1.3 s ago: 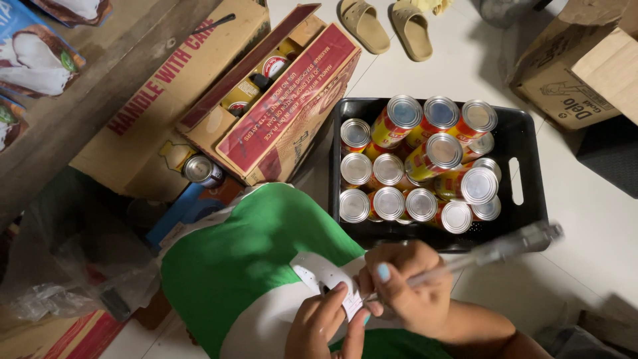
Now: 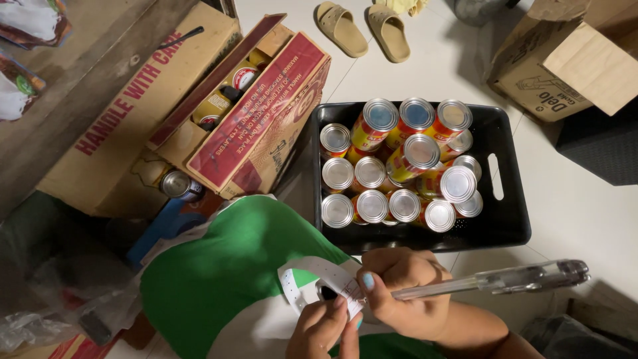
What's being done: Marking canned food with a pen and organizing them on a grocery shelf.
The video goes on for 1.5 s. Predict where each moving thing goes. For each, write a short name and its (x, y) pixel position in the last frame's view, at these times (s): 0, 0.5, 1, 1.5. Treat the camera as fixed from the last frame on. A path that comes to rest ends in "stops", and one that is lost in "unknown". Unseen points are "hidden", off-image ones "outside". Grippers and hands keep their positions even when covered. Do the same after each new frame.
clear ballpoint pen: (477, 282) (469, 277) (468, 271) (469, 278)

